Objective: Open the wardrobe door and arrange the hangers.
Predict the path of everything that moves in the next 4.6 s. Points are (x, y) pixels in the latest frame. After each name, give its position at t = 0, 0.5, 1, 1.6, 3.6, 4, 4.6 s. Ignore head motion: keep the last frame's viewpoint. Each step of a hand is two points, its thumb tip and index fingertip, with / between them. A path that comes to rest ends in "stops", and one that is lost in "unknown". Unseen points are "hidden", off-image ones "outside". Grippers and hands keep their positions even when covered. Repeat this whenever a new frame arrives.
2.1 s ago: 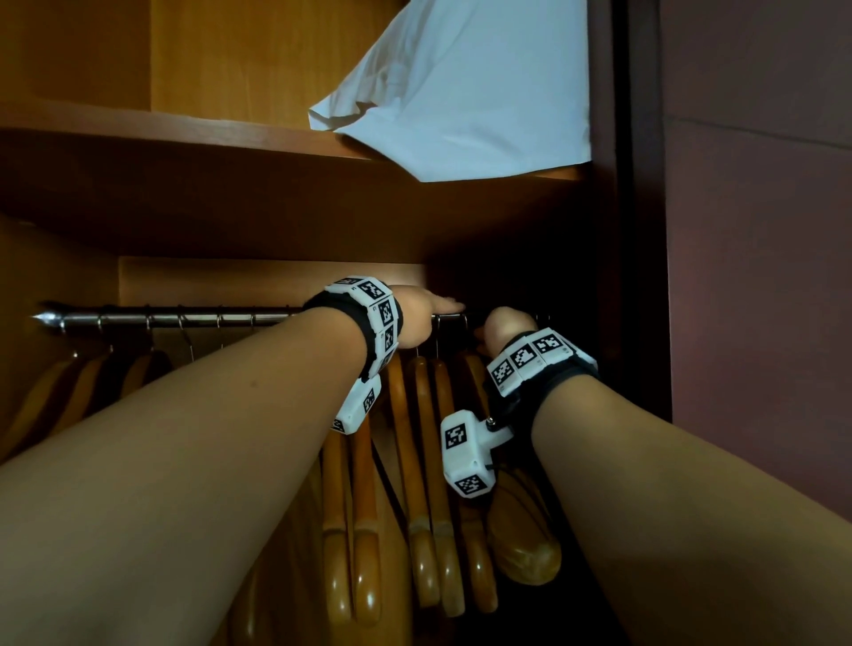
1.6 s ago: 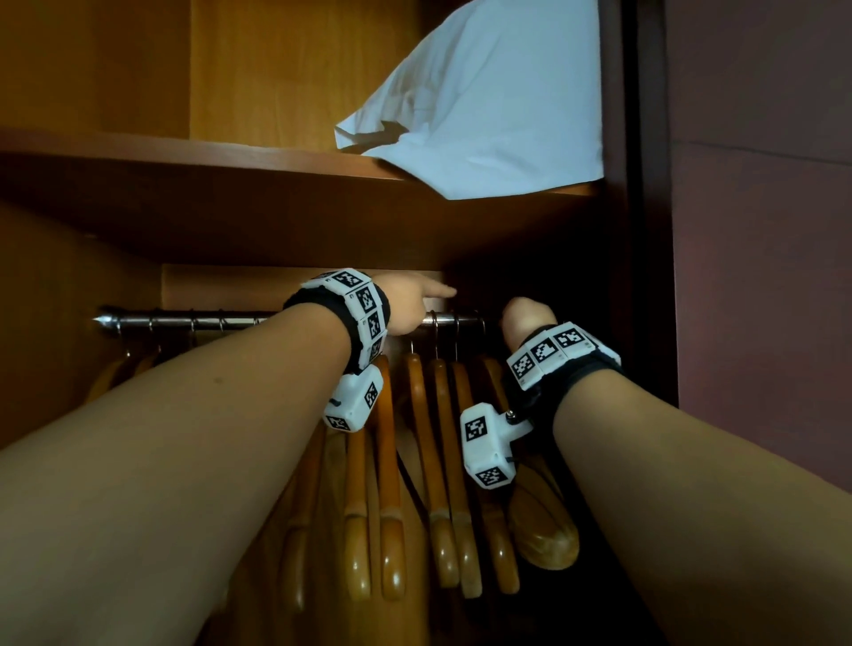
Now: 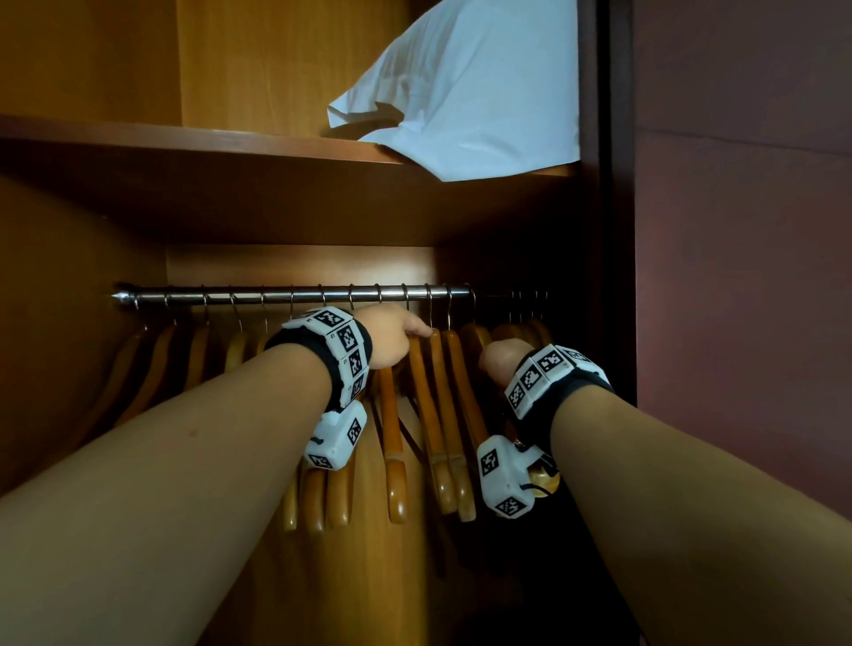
dark red sliding wardrobe door: (745, 266) (745, 266) (745, 266) (745, 266) (745, 266) (745, 266) outside
left hand: (399, 339)/(427, 325) (386, 342)/(423, 326) (378, 350)/(417, 329) (429, 345)/(446, 314) outside outside outside
right hand: (490, 362)/(498, 358) (501, 355)/(515, 348) (485, 351)/(490, 351) (480, 292)/(487, 294) outside outside outside

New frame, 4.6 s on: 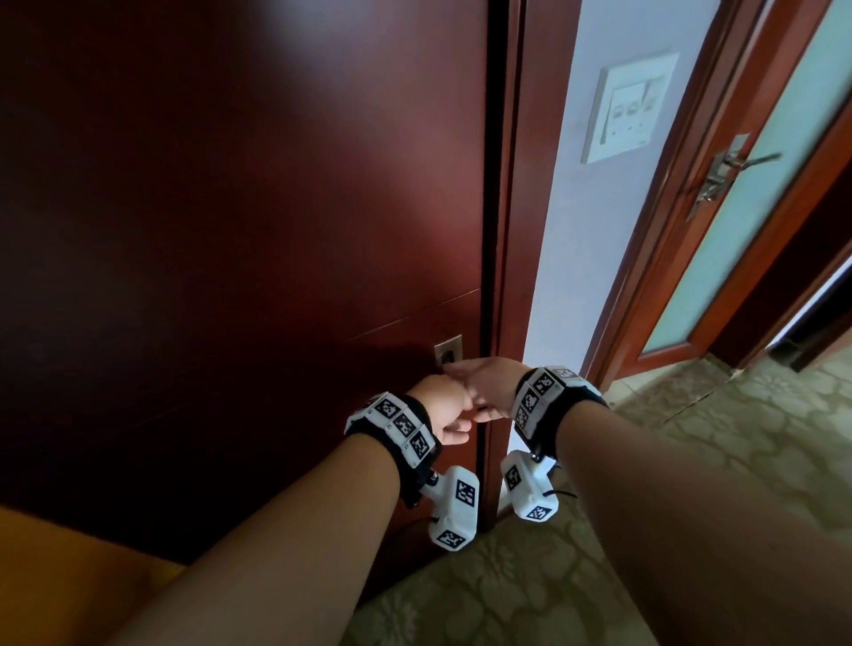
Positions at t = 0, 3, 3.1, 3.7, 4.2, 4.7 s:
dark red sliding wardrobe door: (266, 266) outside stops

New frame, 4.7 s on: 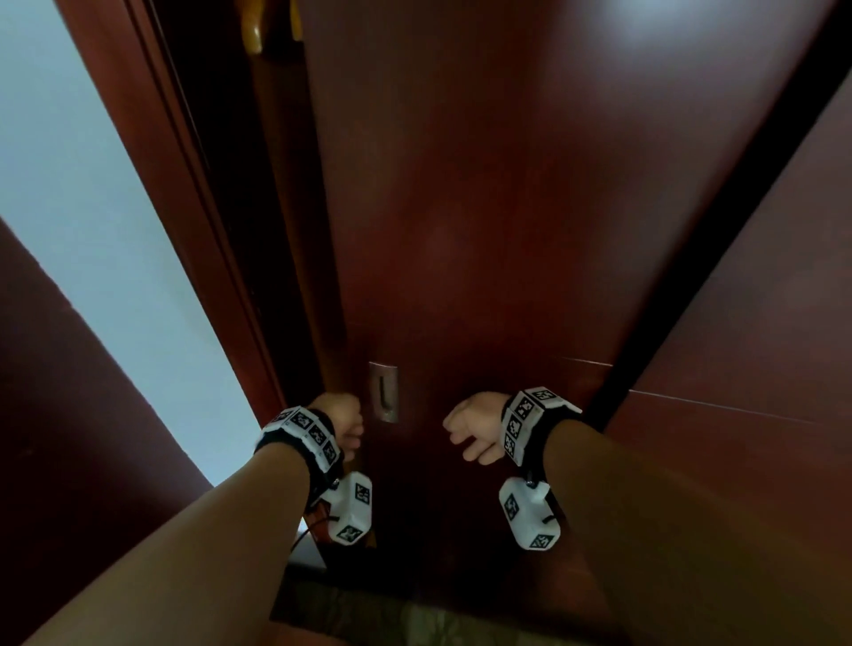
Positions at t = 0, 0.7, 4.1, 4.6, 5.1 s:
dark red sliding wardrobe door: (765, 333) outside hidden hidden outside
left hand: (361, 410)/(369, 425) outside unknown
right hand: (453, 427)/(452, 427) outside outside/(804, 348) outside/(802, 328) outside

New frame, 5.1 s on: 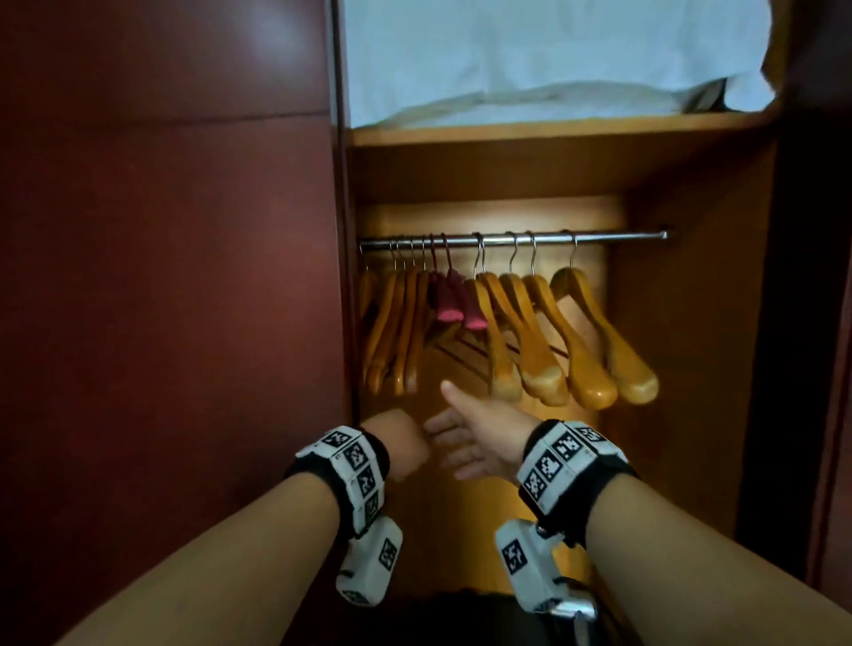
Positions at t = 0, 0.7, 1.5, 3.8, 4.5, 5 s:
wide-shouldered wooden hanger: (566, 336) (566, 336) (566, 336) (566, 336) (576, 330) (619, 324)
left hand: (425, 449)/(423, 459) (447, 305)/(432, 291) (504, 236)/(508, 238) (532, 218)/(517, 222) (520, 232)/(512, 237) (519, 229)/(514, 230)
right hand: (443, 379)/(427, 423) (481, 281)/(480, 308) (607, 244)/(609, 242) (595, 205)/(602, 214) (577, 225)/(550, 233) (605, 233)/(584, 238)

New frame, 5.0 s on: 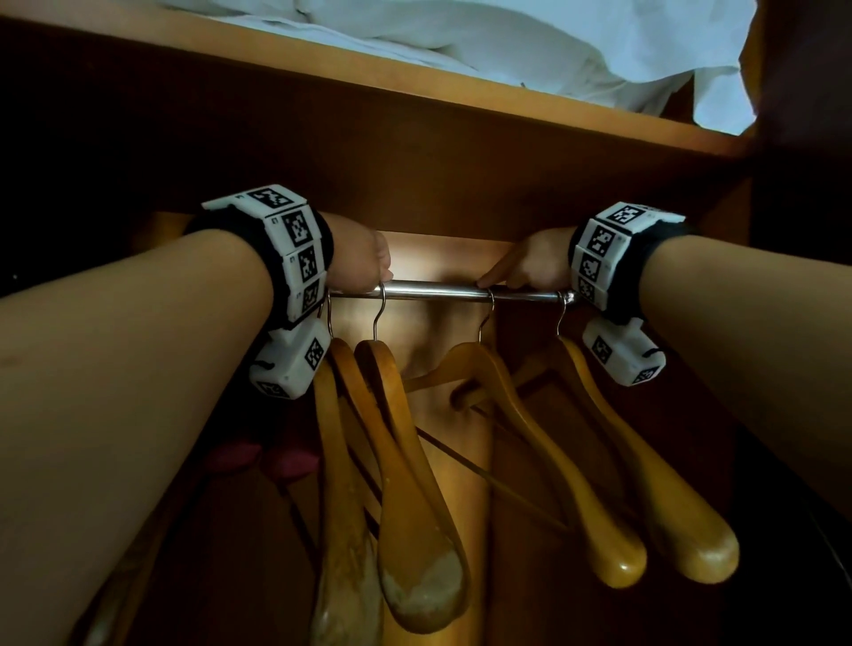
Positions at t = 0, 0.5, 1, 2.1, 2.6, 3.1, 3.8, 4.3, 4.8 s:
wide-shouldered wooden hanger: (539, 440) (562, 441) (568, 444) stops
wide-shouldered wooden hanger: (410, 426) (410, 426) (410, 426) (409, 414) (507, 440) (514, 438) stops
wide wooden hanger with worn tip: (399, 480) (399, 480) (399, 480) (399, 480) (377, 479) (355, 478) stops
left hand: (386, 272)/(380, 273) (385, 268)/(383, 269) (390, 272)/(382, 274) (342, 269)/(333, 272) unknown
right hand: (507, 289)/(479, 294) (521, 283)/(524, 278) (514, 283)/(517, 274) (427, 279)/(387, 295) (500, 274)/(472, 277) (505, 271)/(480, 275) (507, 281)/(525, 273) (495, 269)/(482, 275) (436, 266)/(403, 261)

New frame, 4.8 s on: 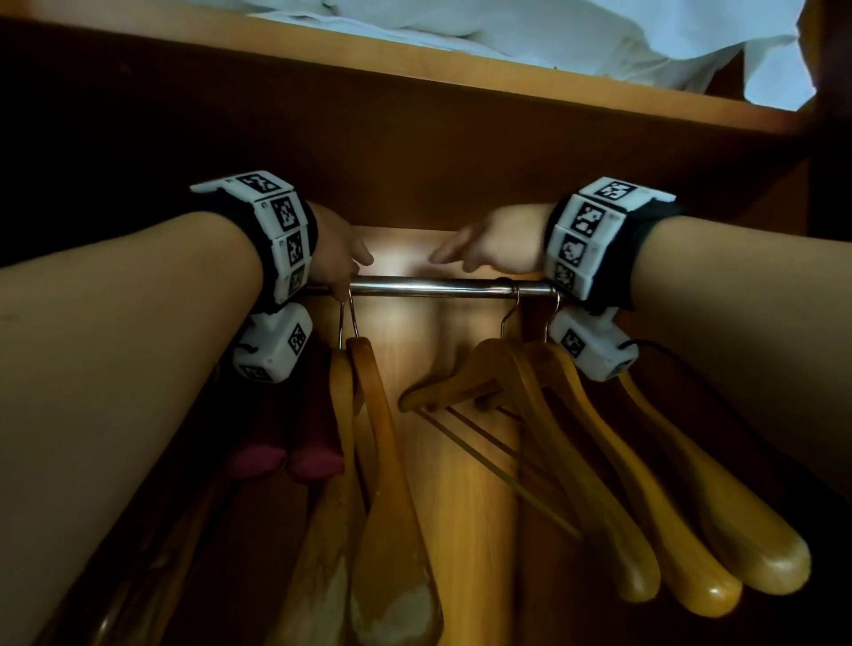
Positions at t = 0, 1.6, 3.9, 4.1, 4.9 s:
wide wooden hanger with worn tip: (389, 480) (520, 458) hidden hidden hidden
wooden hanger with worn tip: (333, 493) (386, 478) hidden hidden hidden
pink padded satin hanger: (315, 437) (315, 437) (315, 437) (355, 419) (491, 431)
left hand: (343, 293)/(361, 253) (361, 298)/(363, 282) unknown
right hand: (464, 263)/(430, 258) (549, 256)/(541, 270) unknown

